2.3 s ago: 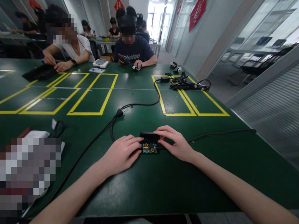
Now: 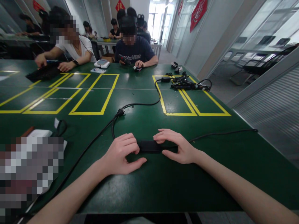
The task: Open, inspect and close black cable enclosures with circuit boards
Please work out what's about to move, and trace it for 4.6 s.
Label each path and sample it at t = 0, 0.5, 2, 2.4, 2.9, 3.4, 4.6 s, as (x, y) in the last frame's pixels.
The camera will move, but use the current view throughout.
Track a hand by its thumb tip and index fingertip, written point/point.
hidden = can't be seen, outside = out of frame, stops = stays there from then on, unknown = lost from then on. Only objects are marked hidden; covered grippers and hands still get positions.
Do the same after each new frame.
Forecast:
black plastic enclosure lid: (149, 146) (150, 146) (155, 144) (155, 143) (155, 145) (154, 143) (152, 143)
black plastic enclosure base: (150, 152) (151, 151) (155, 148) (155, 147) (155, 149) (154, 147) (151, 148)
left hand: (145, 155)/(136, 158) (142, 152)/(146, 149) (153, 148)/(149, 145) (154, 148)/(151, 140) (155, 152)/(149, 142) (147, 149)/(146, 138) (148, 149)/(146, 142)
right hand: (162, 151)/(155, 142) (160, 149)/(155, 145) (153, 150)/(152, 144) (153, 149)/(153, 143) (154, 151)/(151, 143) (156, 150)/(151, 142) (152, 153)/(151, 142)

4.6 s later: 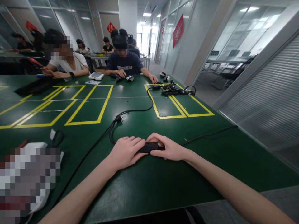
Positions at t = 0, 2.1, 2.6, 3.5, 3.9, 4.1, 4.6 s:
black plastic enclosure lid: (149, 146) (204, 111) (205, 112) (190, 113) (146, 140) (147, 140) (149, 142)
black plastic enclosure base: (149, 151) (201, 117) (201, 117) (188, 119) (152, 156) stops
green circuit board with black power cable: hidden (203, 114) (204, 113) (192, 115) (154, 150) stops
left hand: (146, 152)/(144, 146) (146, 151)/(147, 149) (146, 151)/(147, 151) (146, 152)/(147, 152) (149, 157)/(149, 150) (148, 157)/(149, 148) (149, 157)/(150, 147)
right hand: (150, 155)/(148, 145) (208, 112)/(209, 114) (199, 114)/(206, 113) (186, 118)/(189, 115) (155, 152)/(147, 145) (153, 154)/(146, 147) (154, 153)/(150, 147)

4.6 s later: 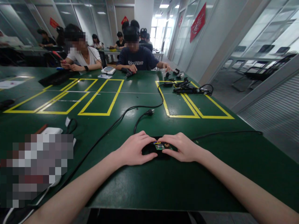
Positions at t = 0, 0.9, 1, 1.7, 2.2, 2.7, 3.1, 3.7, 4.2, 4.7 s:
black plastic enclosure lid: (157, 139) (153, 135) (153, 134) (153, 129) stops
black plastic enclosure base: (161, 154) (159, 161) (159, 161) (159, 161) (159, 161) (157, 154) (158, 150) (158, 147) stops
green circuit board with black power cable: (162, 146) (159, 146) (160, 146) (160, 147) (156, 144) (156, 141) (154, 140) (154, 138) (155, 137) (156, 144)
left hand: (156, 154)/(157, 145) (153, 160)/(155, 138) (152, 160)/(155, 137) (154, 162)/(158, 137) (152, 152)/(156, 135) (146, 141)/(150, 136) (147, 141)/(150, 137) (145, 138)/(150, 133) (145, 137)/(151, 134) (146, 144)/(153, 142)
right hand: (161, 151)/(157, 144) (158, 151)/(156, 144) (157, 151)/(156, 144) (157, 153)/(155, 147) (157, 154)/(152, 143) (158, 149)/(151, 138) (158, 144)/(153, 133) (161, 137)/(156, 132) (168, 137)/(157, 134) (171, 143)/(157, 144)

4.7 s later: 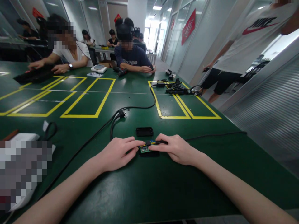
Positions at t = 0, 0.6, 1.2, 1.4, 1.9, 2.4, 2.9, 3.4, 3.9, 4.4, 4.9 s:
black plastic enclosure lid: (144, 131) (144, 131) (144, 131) (144, 131) (144, 131) (149, 141) (149, 140) (149, 145) (149, 149) stops
left hand: (138, 147)/(145, 145) (138, 152)/(142, 149) (139, 150)/(139, 154) (140, 148)/(137, 154) (138, 142)/(139, 132) (144, 158)/(145, 145) (143, 158)/(144, 146) (143, 157)/(142, 150) (143, 158)/(143, 149) (144, 158)/(144, 150) (144, 156)/(145, 146)
right hand: (163, 146)/(149, 147) (157, 158)/(153, 149) (156, 155)/(158, 151) (155, 155)/(157, 151) (157, 136)/(152, 130) (155, 141)/(150, 132) (154, 142)/(150, 141) (155, 144)/(152, 144) (155, 156)/(152, 149) (155, 158)/(151, 149) (155, 156)/(150, 146)

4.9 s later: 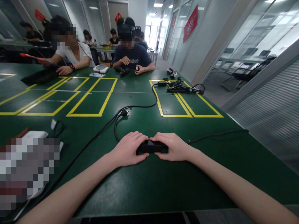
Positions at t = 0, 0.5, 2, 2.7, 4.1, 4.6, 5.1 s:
black plastic enclosure lid: (152, 146) (152, 147) (148, 147) (149, 144) (211, 105) (210, 107) (209, 109)
black plastic enclosure base: (152, 151) (152, 151) (149, 152) (150, 148) (210, 109) (207, 113) (205, 116)
left hand: (146, 153)/(146, 144) (150, 152)/(146, 148) (153, 150)/(148, 147) (149, 148)/(147, 144) (147, 150)/(150, 146) stops
right hand: (157, 153)/(152, 144) (153, 153)/(149, 146) (156, 150)/(147, 143) (154, 148)/(150, 142) (208, 106)/(211, 104) unknown

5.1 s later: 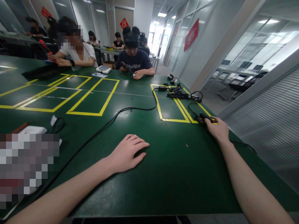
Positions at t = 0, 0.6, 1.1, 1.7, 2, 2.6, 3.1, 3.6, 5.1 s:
black plastic enclosure lid: (207, 116) (208, 118) (208, 117) (189, 122) (180, 124) (148, 137) (147, 134) stops
black plastic enclosure base: (203, 122) (203, 123) (200, 122) (192, 121) (169, 126) (149, 162) stops
green circuit board with black power cable: (203, 119) (203, 120) (205, 118) (200, 121) (175, 123) (148, 151) (149, 149) (147, 148) (148, 154)
left hand: (145, 153)/(150, 147) (146, 155)/(152, 148) (146, 155)/(151, 150) (146, 156)/(150, 151) (145, 155)/(150, 150) (145, 160)/(148, 148) (144, 157)/(147, 142) (143, 154)/(144, 146) (138, 153)/(138, 156)
right hand: (205, 119)/(208, 118) (206, 120)/(212, 119) (204, 120)/(211, 117) (195, 121)/(199, 121) (176, 125)/(178, 121) (153, 158)/(145, 147) (153, 154)/(147, 144) (152, 154)/(148, 144) (159, 151)/(158, 152)

